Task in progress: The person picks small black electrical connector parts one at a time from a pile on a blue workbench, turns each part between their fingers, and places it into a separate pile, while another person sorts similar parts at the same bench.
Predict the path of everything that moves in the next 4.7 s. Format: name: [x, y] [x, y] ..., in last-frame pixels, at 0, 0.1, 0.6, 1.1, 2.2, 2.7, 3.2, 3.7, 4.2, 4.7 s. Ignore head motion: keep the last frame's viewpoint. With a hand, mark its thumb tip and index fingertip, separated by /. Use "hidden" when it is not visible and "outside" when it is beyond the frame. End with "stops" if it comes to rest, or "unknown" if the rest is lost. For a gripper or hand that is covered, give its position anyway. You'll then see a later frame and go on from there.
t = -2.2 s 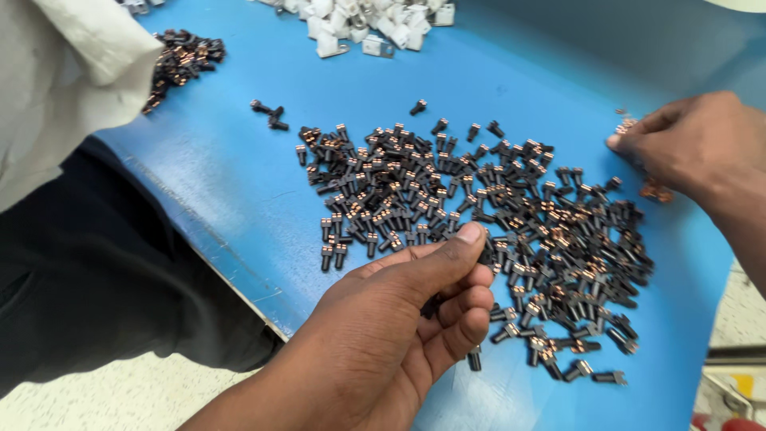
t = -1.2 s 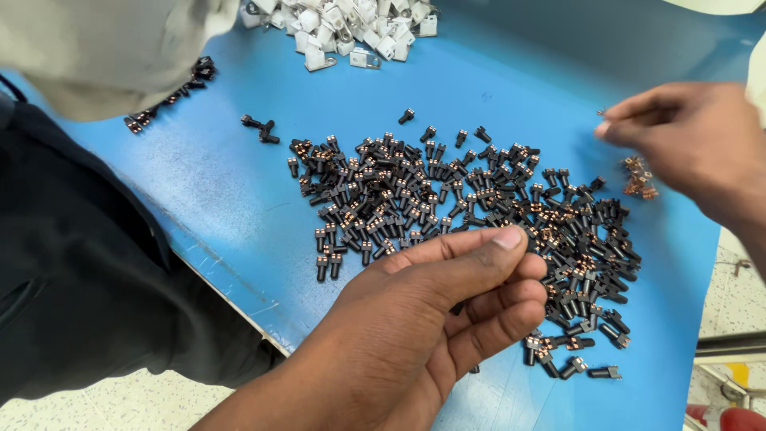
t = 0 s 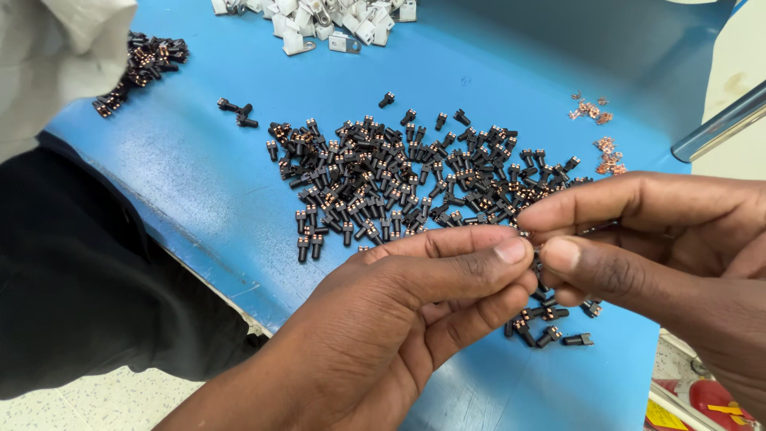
black plastic connector: [535, 249] [539, 250] [548, 247] hidden hidden [577, 163] [577, 163] [577, 163] hidden hidden
small copper clip: [525, 235] [535, 239] [551, 236] hidden hidden hidden hidden hidden hidden hidden
left hand: [503, 247]/[520, 250] [509, 243]/[528, 249] [519, 253]/[531, 249] [505, 278]/[515, 280] [460, 201]/[482, 234] [458, 226]/[490, 223] [471, 243]/[495, 241] [467, 239]/[485, 247] stops
right hand: [564, 251]/[550, 219] [573, 251]/[558, 218] [593, 254]/[572, 217] [527, 278]/[514, 246] [633, 138]/[639, 137] [590, 137]/[592, 126] [633, 172]/[652, 150] [624, 173]/[618, 163] [600, 179]/[605, 181] [638, 165]/[650, 160]

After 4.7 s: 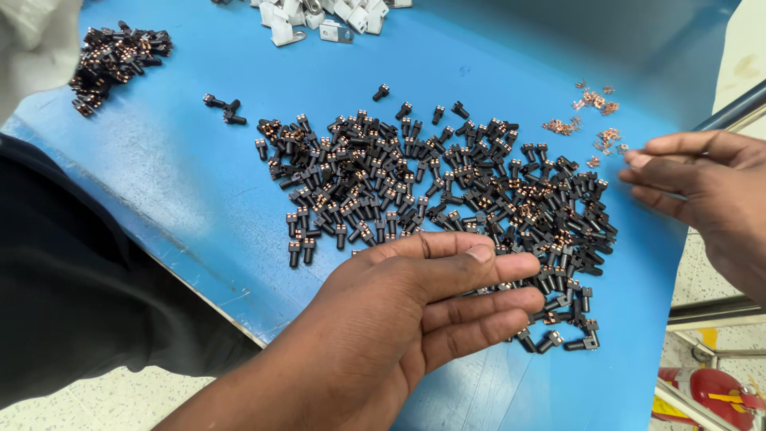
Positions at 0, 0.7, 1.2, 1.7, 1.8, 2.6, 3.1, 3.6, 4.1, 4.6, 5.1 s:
black plastic connector: hidden hidden hidden hidden hidden [518, 232] [590, 172] hidden hidden hidden hidden
small copper clip: hidden hidden hidden [610, 110] [596, 128] [519, 225] hidden hidden hidden hidden hidden
left hand: [470, 247]/[485, 250] [464, 244]/[483, 256] [485, 251]/[504, 255] [496, 242]/[517, 240] [502, 254]/[520, 244] [454, 289]/[468, 272] [388, 316]/[400, 299] outside outside outside outside
right hand: [644, 159]/[658, 153] [637, 160]/[641, 147] [578, 143]/[601, 138] [637, 143]/[633, 127] [613, 215]/[616, 174] [557, 228]/[551, 207] [598, 190]/[616, 197] [639, 179]/[645, 178] [666, 144]/[665, 151] [655, 152]/[651, 152] [640, 157]/[632, 153]

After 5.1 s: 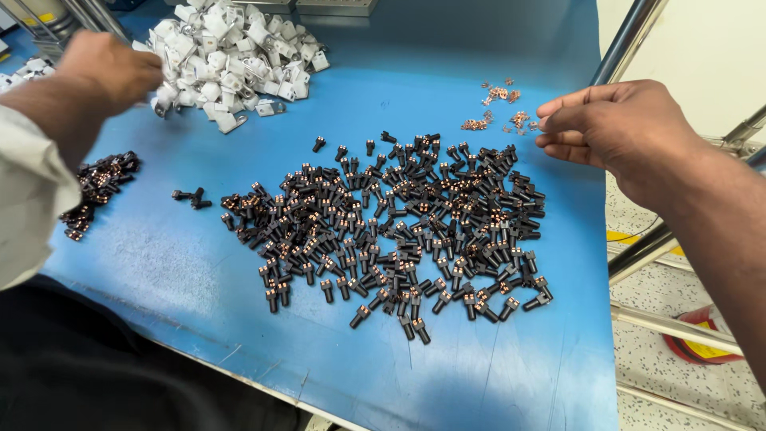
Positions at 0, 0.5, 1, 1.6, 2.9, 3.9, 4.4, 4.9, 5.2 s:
black plastic connector: hidden hidden hidden [452, 214] [463, 226] [466, 238] [536, 171] [536, 171] hidden
black plastic connector: hidden hidden hidden hidden hidden hidden [420, 226] [419, 208] [439, 205]
handful of black connectors: hidden hidden [407, 281] [424, 291] [417, 325] [422, 302] [410, 304] [407, 282] [410, 284]
small copper clip: hidden hidden [550, 106] [525, 225] hidden hidden hidden hidden hidden
left hand: [155, 97]/[166, 82] [114, 125]/[125, 112] [399, 222]/[408, 231] [418, 212]/[448, 219] [442, 245]/[467, 251] [425, 237]/[468, 222] [403, 224]/[419, 235] [396, 212]/[419, 222] [413, 211]/[433, 223]
right hand: [554, 122]/[548, 121] [542, 113]/[536, 118] [561, 98]/[555, 96] [561, 221]/[539, 211] [477, 230]/[470, 215] [495, 241]/[480, 229] [530, 132]/[535, 119] [520, 101]/[518, 101] [520, 177]/[510, 149]

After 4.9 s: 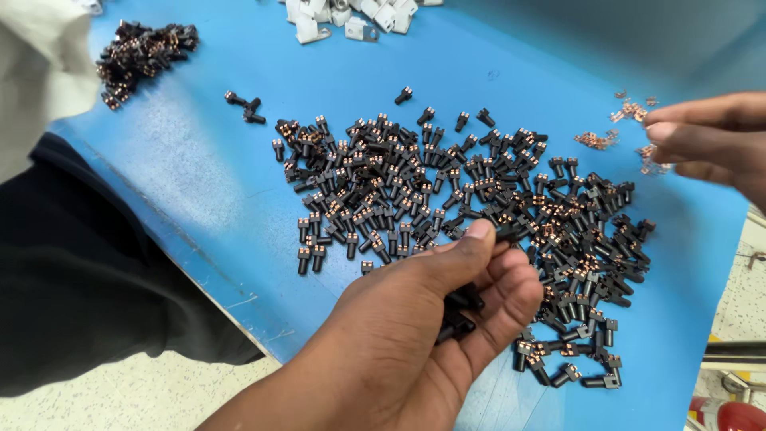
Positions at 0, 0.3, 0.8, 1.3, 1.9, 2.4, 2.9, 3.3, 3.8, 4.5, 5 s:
black plastic connector: [506, 233] [543, 248] [550, 261] [664, 208] hidden hidden hidden hidden hidden hidden hidden
black plastic connector: hidden hidden hidden hidden [529, 293] hidden hidden hidden [623, 269] [559, 304] hidden
handful of black connectors: [458, 312] [467, 324] [457, 340] [470, 332] [493, 317] [463, 337] [480, 328] [487, 345] [492, 351] [465, 365] [452, 318]
left hand: [476, 227]/[499, 248] [507, 243]/[523, 264] [501, 265]/[517, 279] [494, 268]/[530, 276] [511, 258]/[527, 243] [523, 267]/[537, 274] [537, 265]/[549, 274] [552, 282]/[562, 287] [577, 269]/[612, 276] [535, 304]/[562, 315] [489, 237]/[532, 277]
right hand: [655, 136]/[648, 133] [643, 243]/[640, 201] [572, 283]/[571, 230] [669, 203]/[669, 192] [570, 317]/[559, 279] [657, 204]/[661, 199] [661, 176]/[666, 170] [669, 169]/[678, 165] [711, 257]/[629, 244] [586, 286]/[576, 261] [658, 164]/[674, 178]

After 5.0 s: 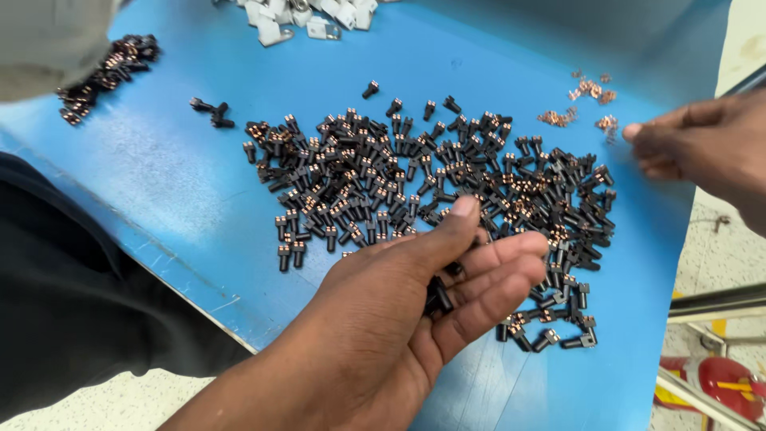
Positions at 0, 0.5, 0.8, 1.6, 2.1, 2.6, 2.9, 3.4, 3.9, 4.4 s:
black plastic connector: [455, 267] [523, 249] hidden [590, 211] [590, 196] [611, 179] [611, 179] hidden hidden hidden
black plastic connector: hidden hidden hidden hidden hidden [470, 260] [486, 276] [533, 324] hidden [617, 265]
handful of black connectors: [438, 296] [458, 297] [464, 323] [447, 322] [468, 326] [443, 303] hidden hidden hidden hidden
small copper clip: hidden [654, 136] [575, 195] hidden hidden hidden hidden hidden hidden hidden
small copper clip: hidden hidden hidden hidden hidden hidden hidden [610, 187] [608, 242] [605, 251]
left hand: [466, 212]/[511, 248] [505, 207]/[530, 236] [527, 226]/[567, 238] [512, 233]/[542, 241] [504, 254]/[523, 283] [474, 227]/[521, 250] [499, 237]/[516, 247] [519, 243]/[535, 244] [559, 278]/[578, 282] [574, 294]/[580, 291]
right hand: [622, 134]/[638, 146] [671, 131]/[668, 132] [646, 215]/[611, 192] [564, 236]/[547, 193] [617, 207]/[614, 209] [605, 113]/[618, 106] [577, 110]/[591, 101] [657, 170]/[610, 187] [663, 240]/[606, 240] [661, 244]/[604, 246]

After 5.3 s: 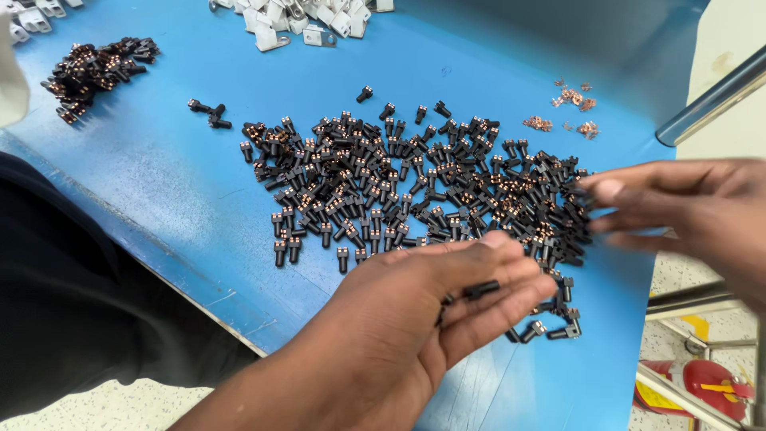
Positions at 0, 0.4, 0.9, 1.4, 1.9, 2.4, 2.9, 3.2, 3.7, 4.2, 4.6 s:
black plastic connector: [583, 195] [599, 214] stops
black plastic connector: [480, 290] hidden hidden hidden [519, 201] [525, 238] [561, 224] [601, 192] [596, 176] stops
handful of black connectors: [443, 310] [443, 294] [434, 330] hidden hidden hidden hidden [408, 308] [419, 276] [427, 300] [412, 301]
small copper clip: hidden hidden hidden hidden [581, 129] [545, 218] hidden hidden hidden hidden hidden
left hand: [491, 247]/[514, 258] [479, 243]/[491, 208] [489, 253]/[516, 259] [477, 207]/[500, 215] [488, 204]/[515, 213] [488, 221]/[532, 261] [500, 231]/[511, 273] [411, 210]/[425, 247] [408, 208]/[449, 224] [459, 217]/[482, 235] [444, 209]/[461, 229]
right hand: [612, 196]/[604, 197] [604, 191]/[604, 167] [528, 253]/[520, 235] [579, 134]/[572, 112] [609, 134]/[595, 127] [570, 223]/[551, 198] [589, 212]/[579, 206] [623, 180]/[627, 181] [585, 118]/[589, 111] [635, 123]/[616, 112] [640, 132]/[647, 115]

